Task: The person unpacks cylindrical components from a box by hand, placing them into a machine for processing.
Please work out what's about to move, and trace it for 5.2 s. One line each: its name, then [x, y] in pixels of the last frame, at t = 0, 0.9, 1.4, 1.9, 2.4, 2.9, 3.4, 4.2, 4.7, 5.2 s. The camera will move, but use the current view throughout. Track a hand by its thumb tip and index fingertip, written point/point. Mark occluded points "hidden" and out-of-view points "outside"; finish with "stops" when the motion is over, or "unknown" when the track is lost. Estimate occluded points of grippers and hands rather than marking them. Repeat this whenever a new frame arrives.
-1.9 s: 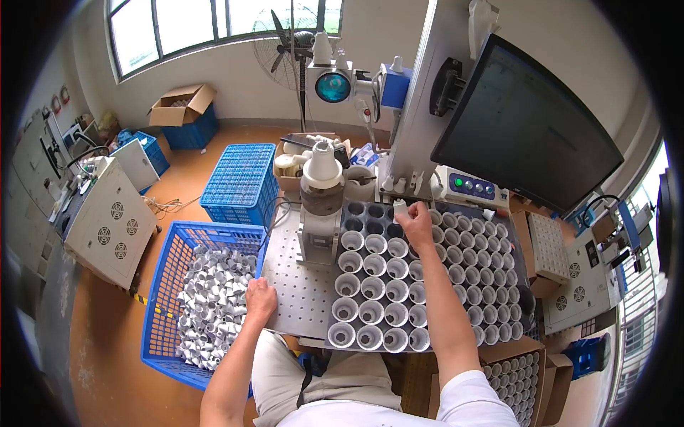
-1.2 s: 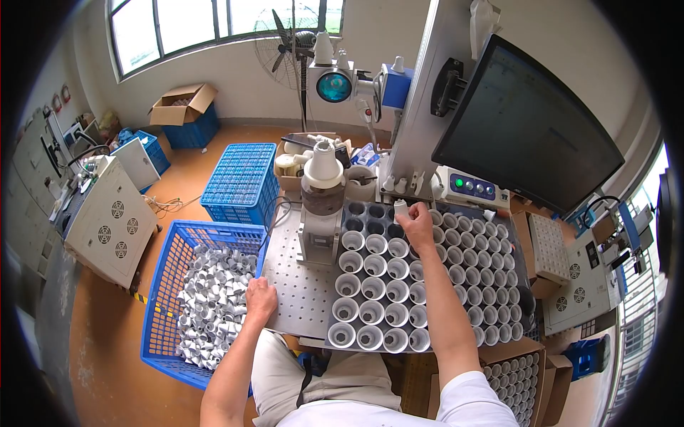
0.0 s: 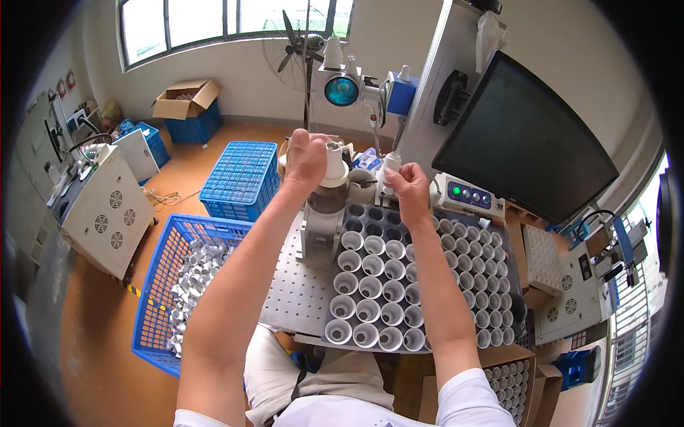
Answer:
white plastic cone housing: [390, 168] [330, 157] [330, 157] [330, 157] [330, 157] [330, 157] [330, 157] [330, 157] hidden hidden
white plastic cone housing: [352, 240] [350, 239] [386, 215] [397, 214] [397, 215] [395, 215] [394, 215] [398, 200] [330, 156] [329, 156]
left hand: [317, 143]/[329, 146] [269, 284]/[264, 282] stops
right hand: [390, 170]/[400, 175] [346, 243]/[358, 229] [391, 216]/[396, 208] [396, 220]/[405, 214] [394, 221]/[404, 217] [393, 221]/[403, 217] [393, 221]/[403, 218] [396, 196]/[408, 201] [327, 166]/[347, 176] [370, 237]/[388, 232]

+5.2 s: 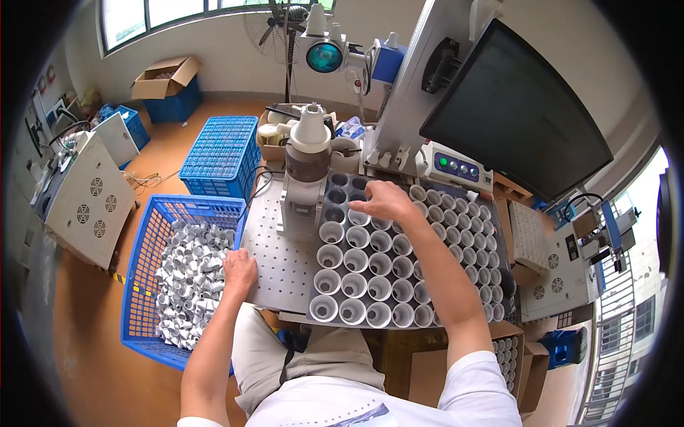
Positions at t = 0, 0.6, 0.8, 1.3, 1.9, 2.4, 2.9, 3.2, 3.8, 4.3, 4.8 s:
white plastic cone housing: [358, 215] [376, 182] [378, 182] [378, 184] [379, 184] [379, 184] [381, 183] [378, 163] [311, 121] stops
white plastic cone housing: [381, 221] [381, 221] [381, 221] [381, 221] [381, 221] [381, 221] [381, 221] [381, 221] [379, 219] [378, 218] [375, 178]
left hand: [249, 260]/[244, 258] [247, 259]/[243, 256] [247, 260]/[243, 258] [247, 260]/[243, 258] [247, 260]/[242, 258] [247, 260]/[242, 258] [231, 214]/[231, 212] [269, 108]/[278, 109] [189, 205]/[189, 199] [245, 261]/[242, 262] [245, 263]/[241, 261]
right hand: [354, 207]/[373, 201] [375, 186]/[384, 179] [378, 190]/[389, 185] [378, 191]/[391, 189] [379, 190]/[392, 191] [379, 189]/[392, 191] [379, 189]/[392, 191] [379, 170]/[392, 173] [309, 131]/[325, 141] [373, 224]/[385, 211] [382, 181]/[386, 173]

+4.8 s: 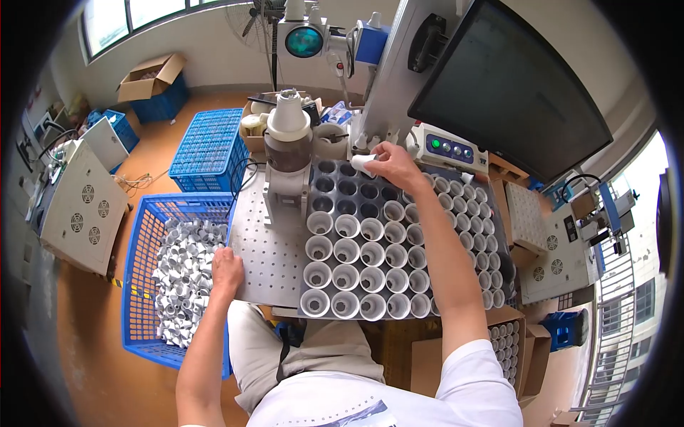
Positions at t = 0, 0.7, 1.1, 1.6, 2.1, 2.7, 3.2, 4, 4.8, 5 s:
white plastic cone housing: [363, 163] [362, 171] [362, 171] [362, 172] [355, 144] [342, 96] [288, 110] stops
white plastic cone housing: [393, 210] hidden hidden hidden hidden hidden hidden [390, 194] [370, 172] [372, 172]
left hand: [234, 259]/[230, 258] [234, 259]/[231, 258] [234, 258]/[230, 257] [235, 259]/[231, 258] [234, 258]/[231, 258] [277, 77]/[271, 71] [220, 240]/[216, 239] [238, 259]/[234, 257] stops
right hand: [369, 166]/[374, 158] [362, 180]/[373, 168] stops

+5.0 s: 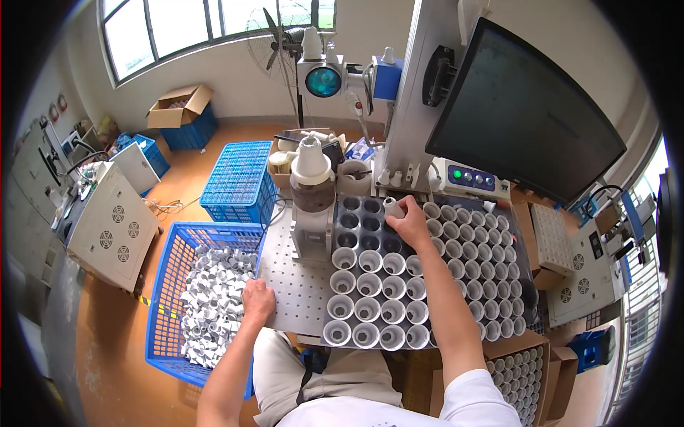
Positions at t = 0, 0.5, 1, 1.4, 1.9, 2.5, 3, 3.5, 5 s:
white plastic cone housing: [310, 153] [310, 153] [310, 153] [310, 153] [253, 172] hidden hidden hidden hidden
white plastic cone housing: [393, 208] [394, 208] [395, 207] [396, 199] [313, 152] stops
white plastic cone housing: [343, 258] [343, 258] [343, 258] [343, 258] [343, 258] [343, 257] [368, 201] [381, 205] [381, 206]
left hand: [266, 289]/[262, 287] [266, 291]/[261, 289] [246, 249]/[246, 250] [254, 156]/[252, 157] [241, 154]/[256, 164] [267, 298]/[264, 298] [265, 299]/[262, 298] [262, 298]/[257, 294] [267, 301]/[262, 300]
right hand: [390, 216]/[401, 207] [390, 216]/[400, 206] [390, 215]/[399, 204] [392, 204]/[399, 196] [307, 165]/[315, 149] [333, 267]/[350, 252] [371, 209]/[381, 195] [381, 215]/[394, 212] [382, 215]/[396, 214]

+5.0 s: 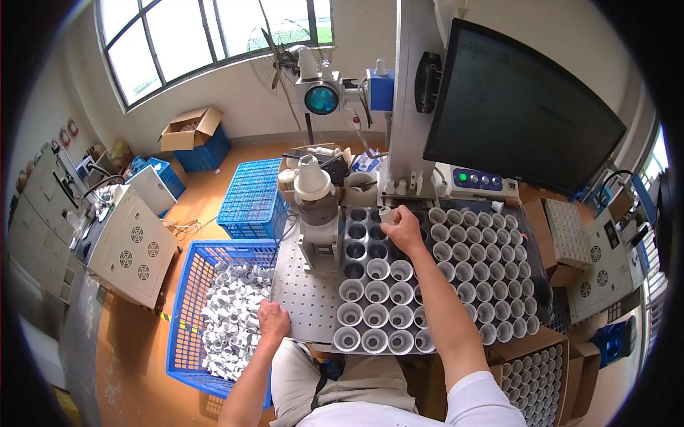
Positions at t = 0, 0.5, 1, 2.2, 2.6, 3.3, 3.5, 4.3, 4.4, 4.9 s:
white plastic cone housing: [310, 172] [310, 172] [253, 182] hidden hidden hidden hidden hidden hidden hidden
white plastic cone housing: [387, 216] [388, 214] [312, 168] stops
white plastic cone housing: [377, 269] [377, 269] [377, 269] [377, 268] [384, 213] [392, 215] [392, 214] [392, 214] [392, 214] [343, 147]
left hand: [282, 311]/[277, 311] [261, 238]/[263, 230] [243, 161]/[258, 172] [275, 303]/[272, 302] [276, 304]/[271, 301] [276, 305]/[273, 304] [277, 305]/[272, 304] [246, 228]/[252, 226] [244, 199]/[252, 197] [296, 150]/[303, 157]
right hand: [386, 224]/[400, 222] [386, 221]/[399, 220] [305, 176]/[325, 181] [361, 275]/[379, 267] [382, 219]/[390, 209] [388, 222]/[394, 208] [388, 223]/[394, 208] [388, 223]/[394, 209] [388, 223]/[394, 209] [334, 157]/[338, 145]

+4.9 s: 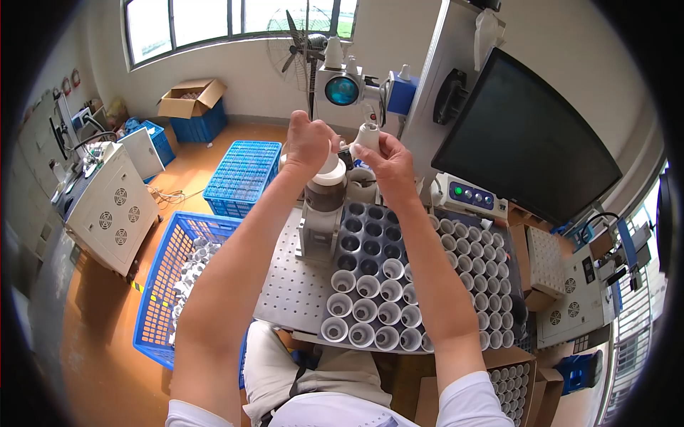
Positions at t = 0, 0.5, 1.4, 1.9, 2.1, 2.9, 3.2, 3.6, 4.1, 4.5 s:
white plastic cone housing: [366, 140] [328, 157] [328, 157] [328, 157] [328, 157] [328, 157] [328, 157] [328, 157] [289, 158] hidden
white plastic cone housing: [392, 269] [392, 269] [394, 206] [389, 222] [392, 222] [392, 221] [392, 221] [392, 221] [336, 154] [328, 155]
left hand: [321, 133]/[325, 141] [262, 267]/[259, 265] [271, 278]/[268, 278] [271, 279]/[267, 279] [270, 279]/[266, 279] [271, 280]/[267, 280] [270, 280]/[266, 280] [263, 232]/[263, 232] [281, 135]/[292, 151] [258, 278]/[256, 279]
right hand: [360, 147]/[363, 136] [350, 169]/[351, 158] [394, 216]/[402, 206] [384, 229]/[398, 218] stops

